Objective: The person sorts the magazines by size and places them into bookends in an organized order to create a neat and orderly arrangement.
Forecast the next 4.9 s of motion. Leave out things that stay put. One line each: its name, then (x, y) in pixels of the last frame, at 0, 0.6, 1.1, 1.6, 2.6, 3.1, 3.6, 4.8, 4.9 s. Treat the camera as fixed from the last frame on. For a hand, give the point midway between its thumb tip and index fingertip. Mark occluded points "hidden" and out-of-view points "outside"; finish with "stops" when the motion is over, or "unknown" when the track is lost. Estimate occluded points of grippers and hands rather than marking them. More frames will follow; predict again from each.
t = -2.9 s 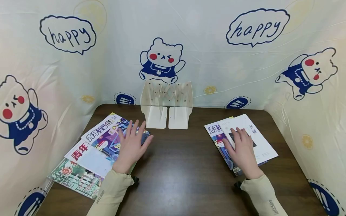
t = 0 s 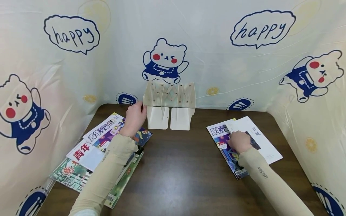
white magazine with a dark cover picture: (252, 142) (254, 144) (249, 147) (239, 150) (218, 135) (207, 125) (195, 111) (184, 104) (184, 105)
right hand: (227, 143) (228, 139) (228, 142) (226, 144) (221, 142) (210, 132) (194, 116) (180, 108) (180, 109)

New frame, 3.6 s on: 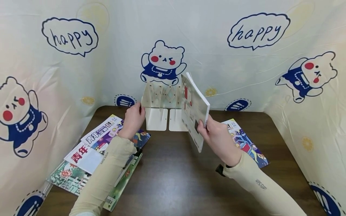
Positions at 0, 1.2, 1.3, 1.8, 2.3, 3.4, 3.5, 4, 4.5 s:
white magazine with a dark cover picture: (194, 112) (183, 105) (182, 106) (181, 105) stops
right hand: (192, 117) (179, 109) (178, 110) (177, 109) (175, 109) (174, 115) (174, 114) (182, 120) (195, 125)

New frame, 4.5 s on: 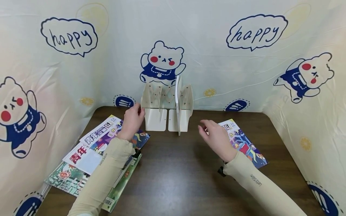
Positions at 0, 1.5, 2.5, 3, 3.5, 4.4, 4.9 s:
purple illustrated magazine with a yellow back: (238, 145) (238, 145) (236, 146) (236, 146) (238, 145) (226, 146) (224, 129)
right hand: (195, 125) (217, 147) (215, 152) (213, 152) (214, 149) (219, 144) (223, 137)

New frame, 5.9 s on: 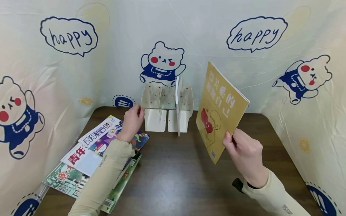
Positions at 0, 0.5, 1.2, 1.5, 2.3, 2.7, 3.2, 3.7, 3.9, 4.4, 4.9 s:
purple illustrated magazine with a yellow back: (219, 112) (216, 115) (182, 113) (172, 107) (167, 107) (163, 104) stops
right hand: (227, 140) (229, 149) (191, 140) (176, 126) (163, 111) (159, 111) (158, 115) (157, 116) (158, 115) (158, 115) (158, 119)

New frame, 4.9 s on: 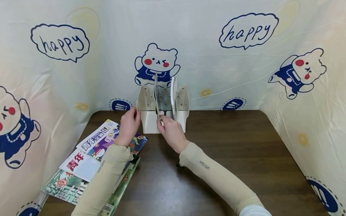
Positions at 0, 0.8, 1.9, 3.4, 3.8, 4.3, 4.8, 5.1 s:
left hand: (134, 112) (134, 112) (135, 111) (143, 136) (143, 138) (143, 139) stops
right hand: (154, 121) (155, 124) (174, 126) (192, 133) (192, 123) (185, 107) (182, 105) (183, 105)

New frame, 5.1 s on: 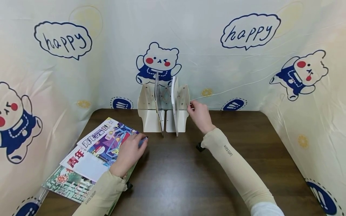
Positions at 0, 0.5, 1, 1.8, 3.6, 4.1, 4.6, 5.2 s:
purple illustrated magazine: (111, 143) (111, 143) (111, 143) (113, 143) hidden hidden hidden (116, 133)
left hand: (142, 140) (131, 137) (104, 136) (80, 145) unknown

